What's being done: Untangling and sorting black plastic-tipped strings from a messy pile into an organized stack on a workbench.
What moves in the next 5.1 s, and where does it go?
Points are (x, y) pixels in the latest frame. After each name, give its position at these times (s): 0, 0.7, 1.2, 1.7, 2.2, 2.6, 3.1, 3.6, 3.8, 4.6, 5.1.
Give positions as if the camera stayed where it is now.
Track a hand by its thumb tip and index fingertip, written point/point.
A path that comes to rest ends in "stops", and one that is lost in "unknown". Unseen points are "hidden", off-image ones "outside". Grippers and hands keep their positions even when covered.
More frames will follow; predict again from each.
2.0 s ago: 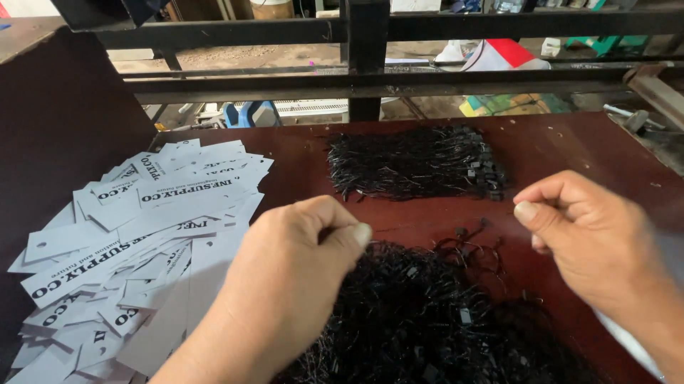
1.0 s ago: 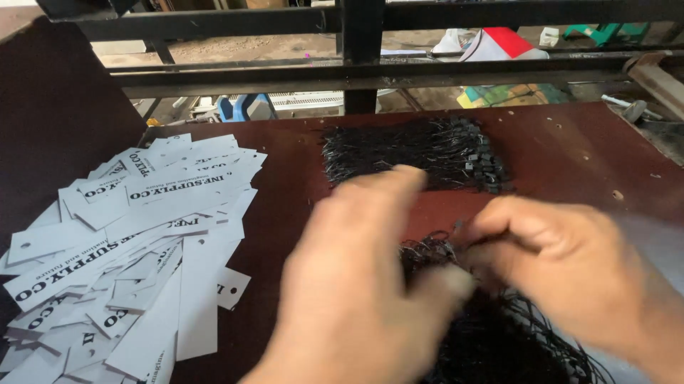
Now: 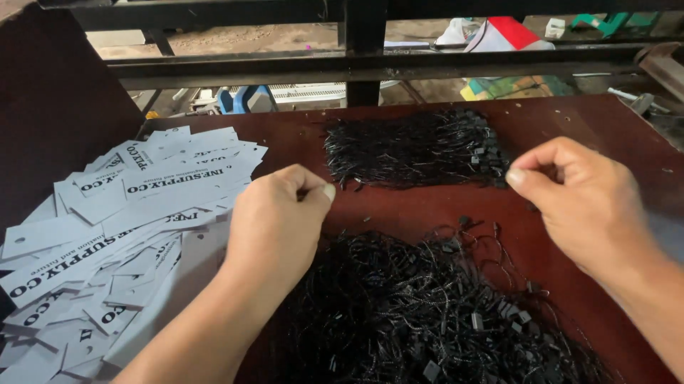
black plastic-tipped string: hidden hidden hidden hidden (440, 254) (453, 245) (456, 250) (470, 255) (468, 244) (477, 226) (484, 190)
left hand: (324, 190)/(327, 211) (335, 175)/(337, 181) (323, 168)/(329, 171) (371, 245)/(349, 255) (380, 269)/(354, 275) (372, 264)/(357, 266) (474, 268)/(462, 194) (443, 255)/(450, 273) (443, 254)/(452, 271) (379, 236)/(385, 229) (416, 206)/(427, 234)
right hand: (519, 176)/(516, 180) (494, 156)/(492, 155) (510, 150)/(507, 145) (460, 248)/(469, 260) (454, 253)/(458, 251) (482, 244)/(470, 236) (472, 248)/(459, 242) (485, 259)/(468, 252) (506, 226)/(479, 204) (531, 194)/(540, 195) (545, 152)/(560, 142)

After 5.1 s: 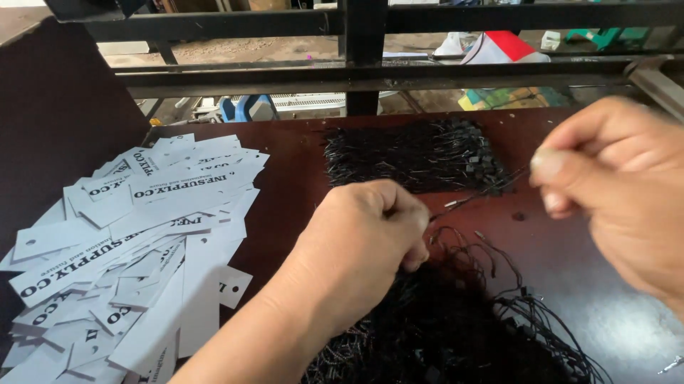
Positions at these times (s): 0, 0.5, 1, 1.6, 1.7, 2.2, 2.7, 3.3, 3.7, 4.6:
black plastic-tipped string: (479, 195) (480, 239) (445, 185) (414, 179) (413, 180) hidden hidden hidden hidden hidden
black plastic-tipped string: hidden hidden hidden hidden hidden hidden hidden (454, 247) (458, 247) (448, 231)
left hand: (415, 210)/(425, 237) (460, 253)/(437, 193) (352, 185)/(367, 207) (333, 170)/(341, 175) (335, 171)/(340, 172) (341, 201)/(337, 214) (379, 244)/(357, 239) (383, 264)/(356, 262) (385, 252)/(362, 242) (432, 245)/(427, 253)
right hand: (537, 160)/(550, 151) (508, 227)/(494, 210) (542, 180)/(539, 182) (496, 162)/(489, 164) (493, 161)/(488, 164) (498, 189)/(491, 185) (474, 233)/(470, 236) (477, 246)/(463, 243) (477, 241)/(477, 244) (467, 236)/(465, 249)

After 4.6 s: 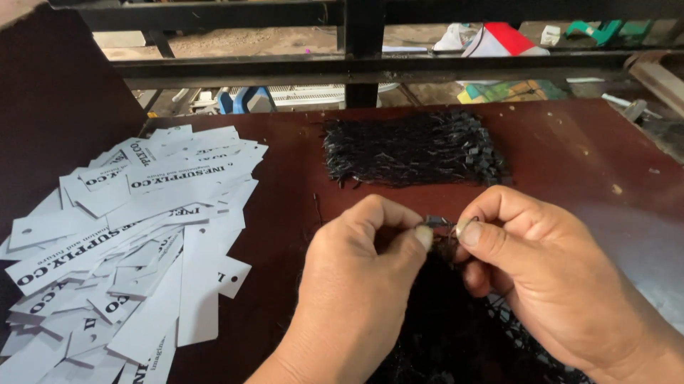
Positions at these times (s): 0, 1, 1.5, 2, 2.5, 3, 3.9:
black plastic-tipped string: (444, 224) (429, 231) (454, 232) (460, 233) (491, 209) (420, 206) (411, 174)
left hand: (427, 237)/(422, 246) (415, 249)/(431, 239) (461, 258)/(465, 224) (397, 234)/(413, 241) (454, 226)/(463, 245) (319, 201)/(322, 221) (328, 164)/(328, 173)
right hand: (463, 230)/(460, 242) (449, 263)/(440, 255) (473, 236)/(451, 220) (510, 230)/(504, 232) (528, 184)/(530, 169) (510, 205)/(512, 209) (498, 158)/(493, 157)

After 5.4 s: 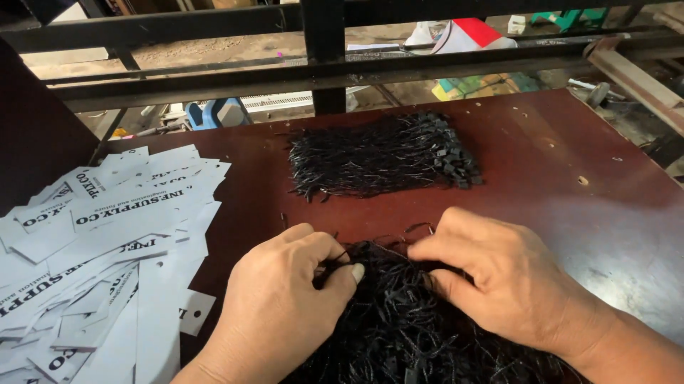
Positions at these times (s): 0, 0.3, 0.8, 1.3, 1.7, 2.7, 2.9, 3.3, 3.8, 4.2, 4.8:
black plastic-tipped string: hidden (417, 253) (431, 258) (449, 234) (434, 243) (422, 175) (406, 191) (430, 205) (392, 176) (384, 177) hidden
left hand: (355, 268)/(339, 276) (352, 249)/(348, 249) (443, 271)/(432, 220) (416, 282)/(383, 311) (363, 264)/(351, 301) (387, 183)/(387, 203) (337, 213)/(343, 224) (380, 225)/(384, 249) (293, 178)/(303, 189) (295, 182)/(303, 188) (329, 243)/(314, 259)
right hand: (432, 266)/(416, 252) (432, 254)/(444, 258) (433, 262)/(421, 259) (486, 192)/(481, 188) (502, 230)/(497, 235) (462, 159)/(450, 155) (476, 175)/(467, 171) (474, 184)/(462, 172) (484, 154)/(478, 155) (466, 152)/(460, 155) (441, 268)/(423, 242)

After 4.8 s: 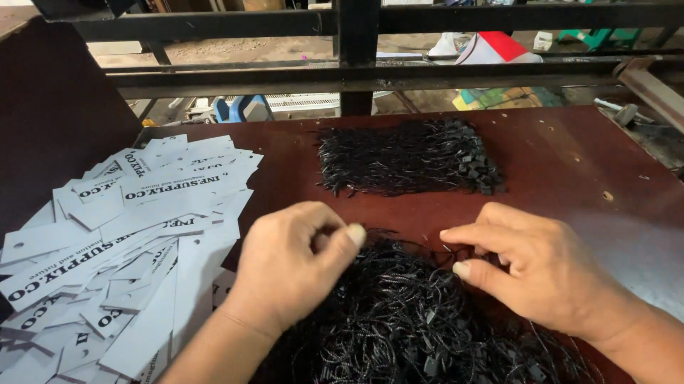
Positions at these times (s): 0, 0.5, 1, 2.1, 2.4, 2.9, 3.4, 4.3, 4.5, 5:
tangled pile of black strings: (395, 318) (395, 318) (394, 321) (396, 316) (396, 314) (393, 311) (432, 329) (403, 313) stops
black plastic-tipped string: hidden hidden hidden hidden hidden hidden hidden (465, 241) (461, 249) (464, 223)
left hand: (357, 232)/(340, 247) (361, 251)/(342, 256) (361, 247)/(349, 253) (331, 265)/(330, 267) (343, 244)/(364, 225) (329, 225)/(341, 221) (440, 309)/(426, 242) (416, 257)/(400, 209) (469, 304)/(437, 251) (456, 235)/(453, 248)
right hand: (461, 266)/(445, 240) (464, 257)/(461, 257) (472, 251)/(467, 252) (472, 251)/(468, 251) (473, 242)/(465, 235) (441, 253)/(428, 237) (467, 258)/(463, 256) (481, 252)/(476, 241) (484, 244)/(475, 241) (473, 213)/(465, 205)

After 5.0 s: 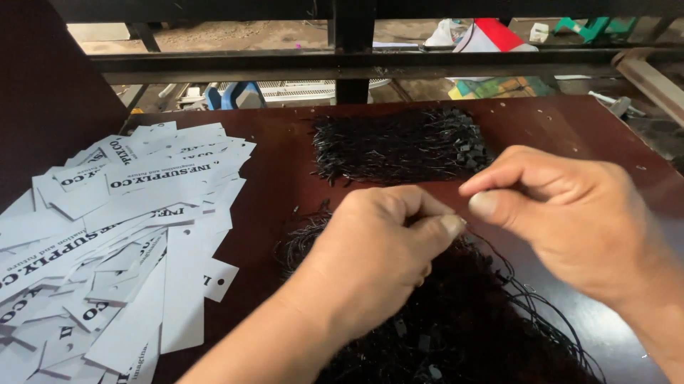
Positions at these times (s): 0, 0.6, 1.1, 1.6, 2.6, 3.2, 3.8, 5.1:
black plastic-tipped string: (466, 211) (405, 175) (402, 174) (403, 174) hidden hidden hidden hidden
black plastic-tipped string: hidden hidden hidden hidden (438, 254) (447, 249) (456, 233) (456, 219)
left hand: (458, 223)/(455, 236) (314, 168)/(319, 182) (318, 171)/(326, 179) (325, 174)/(322, 171) (371, 255)/(357, 247) (381, 265)/(356, 246) (384, 270)/(362, 237) (414, 232)/(396, 263)
right hand: (474, 201)/(467, 193) (493, 174)/(489, 169) (480, 161)/(479, 159) (481, 160)/(481, 155) (453, 262)/(454, 259) (468, 252)/(475, 259) (483, 231)/(489, 240) (500, 206)/(497, 204)

